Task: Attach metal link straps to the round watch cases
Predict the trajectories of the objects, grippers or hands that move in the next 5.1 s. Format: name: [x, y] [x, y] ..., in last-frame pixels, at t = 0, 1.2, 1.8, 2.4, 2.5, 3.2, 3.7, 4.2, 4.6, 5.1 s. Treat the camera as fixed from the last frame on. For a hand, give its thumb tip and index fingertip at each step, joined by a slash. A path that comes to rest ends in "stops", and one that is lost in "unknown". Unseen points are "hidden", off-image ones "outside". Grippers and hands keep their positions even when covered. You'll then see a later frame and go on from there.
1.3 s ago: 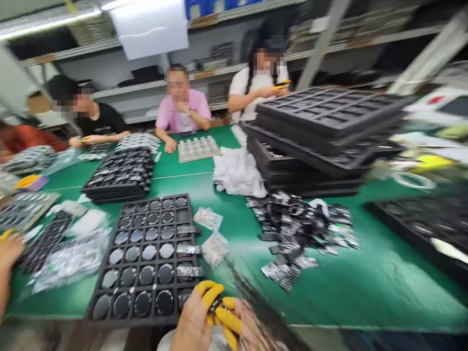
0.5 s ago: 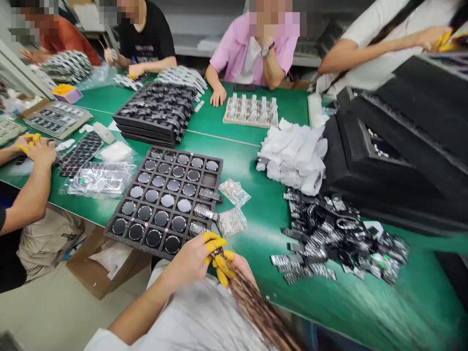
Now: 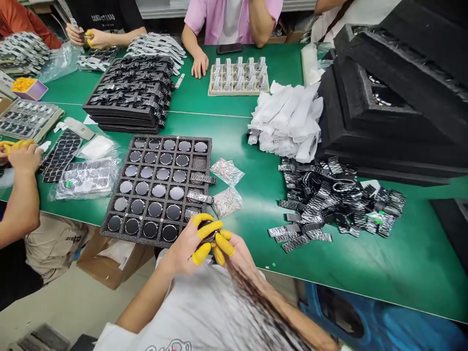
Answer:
black watch with metal link strap: [210, 235] [204, 243] [193, 236] [204, 239] [204, 239] [208, 244] [207, 237] [209, 237] [208, 241] [208, 241]
right hand: [214, 235]/[213, 246] [216, 229]/[212, 229] [242, 202]/[240, 205] [225, 229]/[225, 227] [227, 229]/[226, 227] [237, 240]/[230, 241] [211, 244]/[202, 253] [217, 239]/[211, 249] [213, 240]/[205, 248] [213, 241]/[207, 249]

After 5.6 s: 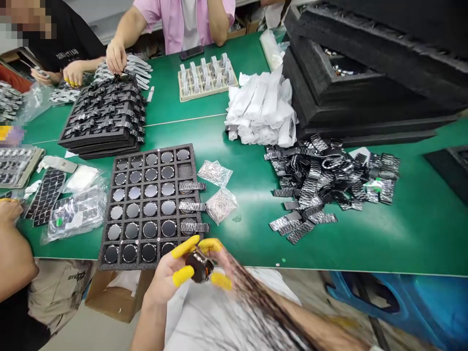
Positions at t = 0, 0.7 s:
left hand: [192, 262]/[198, 239] [176, 271]/[184, 262]
right hand: [205, 276]/[197, 251] [199, 247]/[202, 270]

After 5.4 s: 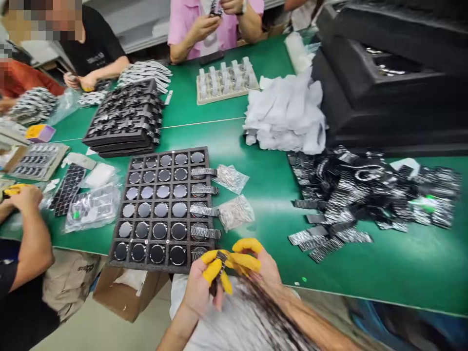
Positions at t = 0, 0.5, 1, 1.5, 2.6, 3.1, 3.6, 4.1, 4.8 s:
round black watch case: [197, 157] [197, 157] [197, 157] [195, 157] [203, 232] [213, 254] [214, 254] [217, 254] [214, 262]
black metal link strap: [219, 268] [225, 263] [240, 276] [288, 266] [246, 272] [222, 265] [218, 265] [221, 266] [219, 271]
left hand: [220, 260]/[228, 258] [226, 255]/[232, 257] [225, 259]/[235, 253] [199, 161]/[196, 156] [213, 235]/[204, 230] [213, 257]/[223, 241] [210, 256]/[223, 243] [210, 256]/[224, 241] [219, 271]/[221, 251]

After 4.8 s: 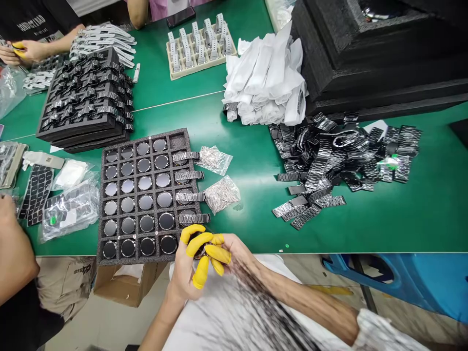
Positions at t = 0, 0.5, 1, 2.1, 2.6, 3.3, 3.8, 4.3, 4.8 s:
round black watch case: [200, 250] [196, 250] [204, 255] [193, 253] [201, 247] [199, 255] [198, 258] [198, 265] [195, 262]
black metal link strap: [207, 256] [208, 251] [216, 245] [203, 261] [211, 239] [210, 245] [209, 250] stops
left hand: [207, 256]/[208, 236] [204, 254]/[199, 240] unknown
right hand: [203, 247]/[207, 258] [207, 247]/[205, 253] [209, 240]/[208, 238] [236, 189]/[231, 190] [222, 238]/[221, 241] [217, 243]/[217, 235] [219, 248]/[211, 238] [217, 254]/[213, 246] [227, 245]/[223, 244]

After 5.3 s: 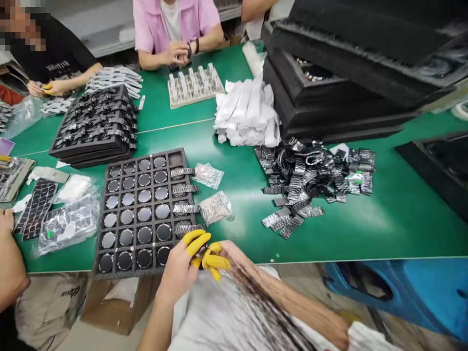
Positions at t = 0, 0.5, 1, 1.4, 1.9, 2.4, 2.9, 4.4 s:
round black watch case: [201, 250] [201, 254] [198, 256] [197, 259] [192, 258] [202, 250] [174, 162] [176, 160]
black metal link strap: [205, 256] [205, 261] [203, 263] [203, 266] [210, 256] [211, 249] [177, 161] [180, 158]
left hand: [193, 253]/[208, 234] [194, 259]/[210, 241] [203, 263]/[209, 244] [199, 263]/[207, 249] [191, 255]/[186, 236] [188, 258]/[200, 244] [166, 252]/[162, 242] [207, 263]/[205, 242]
right hand: [202, 258]/[201, 265] [201, 257]/[204, 271] [204, 253]/[203, 267] [204, 255]/[202, 271] [211, 258]/[207, 257] [202, 243]/[210, 250] [178, 159]/[180, 159] [231, 288]/[229, 272]

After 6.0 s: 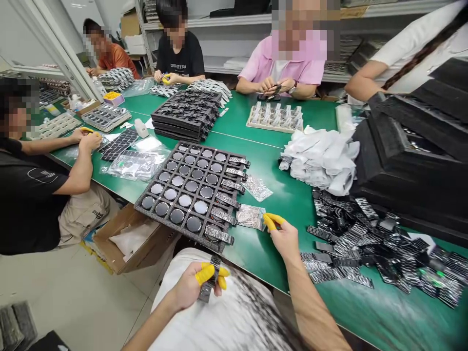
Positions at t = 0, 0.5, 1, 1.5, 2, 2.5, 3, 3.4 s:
black metal link strap: [210, 278] [204, 261] [220, 251] [227, 247] [226, 247] [227, 265] [234, 262] [237, 257]
left hand: [214, 266]/[226, 279] [201, 252]/[212, 248] [224, 249]/[227, 246] [226, 248]/[229, 250] [227, 245]/[231, 250] [221, 250]/[222, 249] [192, 228]/[191, 229] [201, 221]/[199, 217]
right hand: [265, 221]/[261, 216] [266, 217]/[266, 218] [241, 265]/[238, 263] [235, 251]/[232, 243] [234, 249]/[232, 249] unknown

